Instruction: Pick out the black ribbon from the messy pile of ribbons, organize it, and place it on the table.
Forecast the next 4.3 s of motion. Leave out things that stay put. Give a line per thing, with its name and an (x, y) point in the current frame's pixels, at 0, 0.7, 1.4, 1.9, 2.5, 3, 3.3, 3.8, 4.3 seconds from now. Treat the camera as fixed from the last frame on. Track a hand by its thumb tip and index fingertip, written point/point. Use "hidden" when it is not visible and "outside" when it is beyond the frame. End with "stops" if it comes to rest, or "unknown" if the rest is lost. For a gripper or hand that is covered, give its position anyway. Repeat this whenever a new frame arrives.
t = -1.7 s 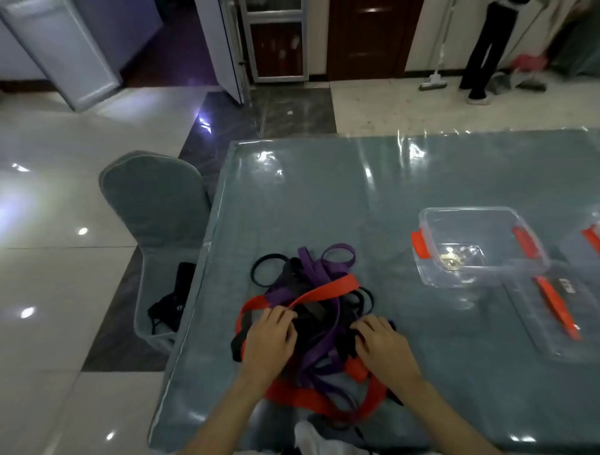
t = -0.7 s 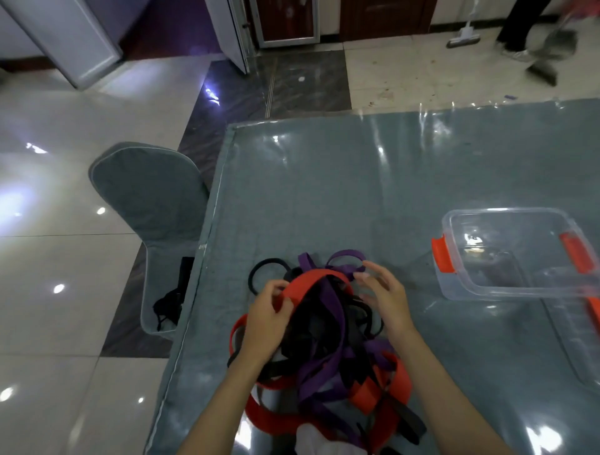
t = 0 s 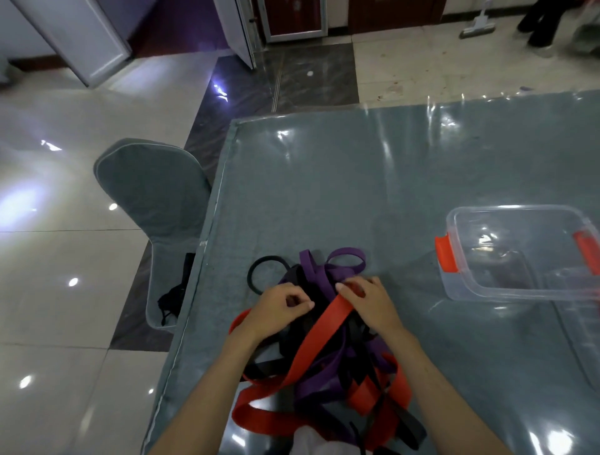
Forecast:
wide red ribbon: (321, 333) (329, 337) (324, 339) (356, 365) (340, 363) (344, 367) (340, 380) (343, 382) (344, 370)
purple ribbon: (330, 356) (333, 282) (322, 320) (328, 343) (325, 316) (328, 308) (323, 327) (323, 337) (312, 333)
black ribbon: (298, 330) (307, 321) (318, 311) (333, 335) (305, 320) (302, 337) (302, 356) (294, 349) (350, 323)
left hand: (313, 304)/(311, 307) (319, 279)/(308, 259) (306, 327)/(307, 278) (339, 370)/(335, 320) (289, 283)/(273, 281) (303, 313)/(307, 280) (296, 329)/(305, 302) (328, 271)/(312, 285) (294, 276)/(295, 272)
right hand: (338, 287)/(342, 286) (346, 301)/(363, 258) (372, 285)/(380, 271) (382, 310)/(380, 312) (374, 291)/(378, 303) (361, 279)/(367, 264) (361, 290)/(362, 259) (355, 302)/(344, 269) (376, 288)/(375, 282)

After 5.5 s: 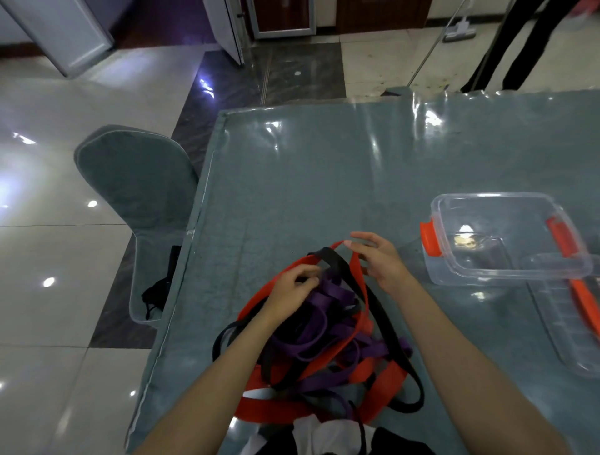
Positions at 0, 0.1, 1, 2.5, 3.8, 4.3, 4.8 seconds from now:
wide red ribbon: (333, 353) (333, 350) (341, 335) (357, 321) (317, 348) (327, 342) (317, 349)
purple ribbon: (319, 324) (306, 318) (306, 318) (296, 330) (302, 292) (286, 302) (283, 309)
black ribbon: (361, 286) (361, 282) (262, 347) (267, 325) (264, 330) (279, 328) (287, 330)
left hand: (315, 281)/(321, 275) (294, 277)/(303, 270) (271, 289)/(261, 303) (231, 318)/(232, 332) (244, 303)/(249, 303) (250, 332)/(226, 304) (222, 315)/(229, 306)
right hand: (344, 244)/(348, 238) (348, 253)/(352, 247) (366, 271)/(369, 270) (300, 328)/(288, 322) (278, 329)/(276, 322) (315, 281)/(349, 254) (330, 316)/(303, 295)

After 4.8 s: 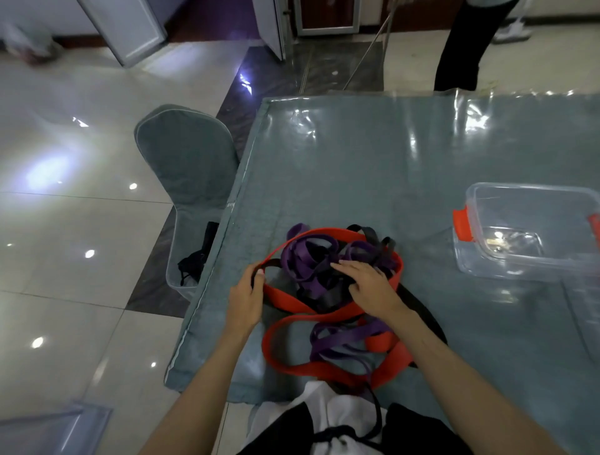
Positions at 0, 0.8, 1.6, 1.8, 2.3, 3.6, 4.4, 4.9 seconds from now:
wide red ribbon: (342, 312) (337, 313) (344, 304) (344, 302) (331, 302) (336, 271) (328, 252) (315, 265)
purple ribbon: (319, 263) (269, 276) (269, 276) (269, 276) (284, 323) (268, 304) (260, 280) (255, 300)
black ribbon: (319, 286) (318, 272) (309, 263) stops
left hand: (259, 271)/(265, 265) (264, 286)/(250, 268) (278, 296)/(285, 288) (282, 288)/(278, 276) (283, 292)/(277, 291) (277, 270)/(282, 261) (262, 253)/(268, 243) (254, 281)/(263, 262)
right hand: (357, 286)/(333, 264) (384, 279)/(380, 266) (392, 370)/(415, 361) (391, 361)/(402, 351) (339, 351)/(331, 322) (398, 313)/(383, 296) (363, 327)/(381, 280) (373, 306)/(364, 291)

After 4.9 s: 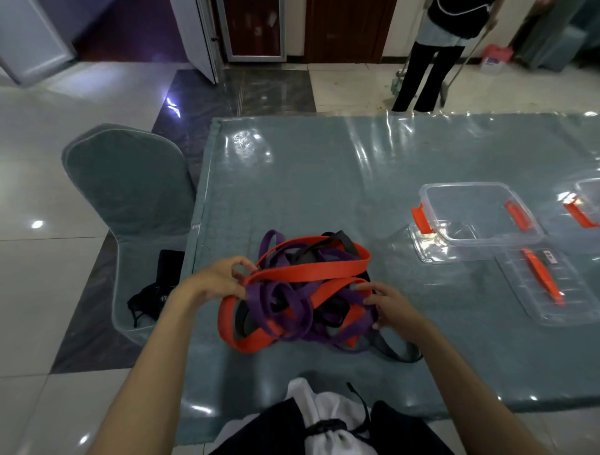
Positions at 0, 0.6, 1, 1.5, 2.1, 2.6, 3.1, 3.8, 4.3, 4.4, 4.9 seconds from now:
wide red ribbon: (309, 272) (297, 271) (296, 268) (295, 275) (294, 288) (308, 302) (305, 303) (309, 301) (295, 310) (288, 311) (376, 288)
purple ribbon: (295, 305) (293, 313) (297, 318) (288, 321) (295, 305) (303, 317) (306, 319) (323, 299) (314, 266) (306, 266) (312, 297)
black ribbon: (328, 300) (328, 300) (328, 300) (328, 300) (328, 300) (328, 300) (328, 300) (328, 300) (328, 300) (328, 300) (322, 275)
left hand: (249, 299)/(255, 278) (245, 259)/(233, 298) (234, 279)/(229, 282) (237, 278)/(230, 285) (287, 304)/(288, 304) (252, 282)/(247, 277) (254, 278)/(247, 280) (297, 268)/(290, 259) (279, 280)/(281, 275) (278, 278)/(280, 274) (276, 268)/(274, 277)
right hand: (366, 304)/(355, 291) (364, 285)/(357, 275) (386, 282)/(384, 282) (326, 337)/(322, 324) (303, 340)/(289, 302) (356, 344)/(341, 344) (358, 340)/(357, 331) (364, 286)/(355, 267) (315, 305)/(299, 281) (305, 299)/(298, 289) (400, 252)/(400, 249)

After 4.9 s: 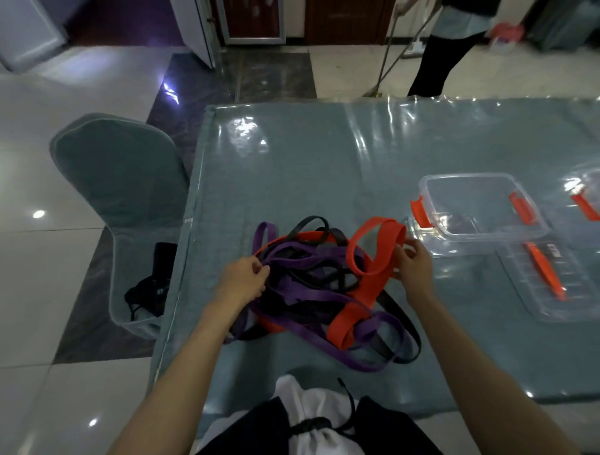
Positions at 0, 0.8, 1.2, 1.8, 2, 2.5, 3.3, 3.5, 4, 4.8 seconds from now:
wide red ribbon: (370, 284) (362, 277) (344, 269) (350, 264) (351, 252) (354, 249) (346, 246) (335, 241) (330, 220) (299, 236)
purple ribbon: (305, 294) (306, 290) (295, 285) (295, 287) (295, 286) (294, 288) (315, 307) (315, 307) (320, 318) (317, 304)
black ribbon: (314, 272) (317, 282) (310, 280) (311, 280) (311, 280) (311, 284) (338, 281) stops
left hand: (267, 265)/(265, 275) (301, 318)/(314, 314) (306, 330)/(323, 334) (335, 319)/(314, 332) (330, 335)/(313, 339) (361, 297)/(344, 270) (344, 248)/(353, 244) (333, 230)/(340, 220) (320, 207)/(326, 197) (286, 227)/(297, 216)
right hand: (395, 247)/(395, 245) (374, 282)/(399, 241) (350, 285)/(355, 269) (353, 260)/(361, 251) (353, 245)/(364, 235) (359, 235)/(374, 228) (375, 254)/(362, 232) (377, 277)/(373, 276) (352, 318)/(356, 327) (391, 280)/(396, 267)

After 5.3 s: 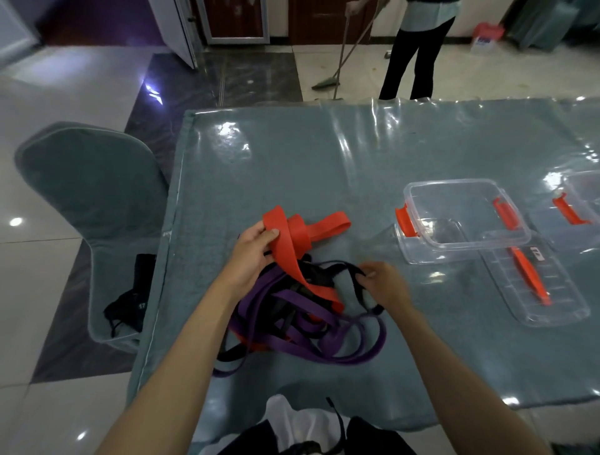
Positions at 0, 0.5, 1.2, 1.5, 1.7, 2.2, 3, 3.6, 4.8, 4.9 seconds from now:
wide red ribbon: (288, 244) (318, 250) (348, 245) (344, 249) (341, 254) (335, 247) (325, 242) (334, 233) (321, 251) (323, 254)
purple ribbon: (300, 317) (300, 317) (299, 322) (288, 327) (286, 326) (295, 330) (292, 318) stops
black ribbon: (319, 277) (287, 283) (279, 331) (258, 325) (249, 326) (262, 302) (272, 245) (249, 217) (240, 299) (244, 301)
left hand: (275, 232)/(285, 221) (314, 239)/(307, 232) (290, 283)/(294, 265) (251, 302)/(253, 281) (246, 300)/(239, 280) (288, 290)/(283, 288) (272, 258)/(259, 247) (254, 270)/(258, 256) (259, 281)/(263, 268) (259, 284)/(262, 268)
right hand: (358, 277)/(358, 273) (332, 244)/(314, 250) (348, 257)/(348, 270) (368, 249)/(366, 266) (366, 248)/(363, 255) (367, 247)/(380, 227) (334, 246)/(325, 236) (315, 244)/(302, 231) (328, 253)/(319, 238) (342, 259)/(336, 251)

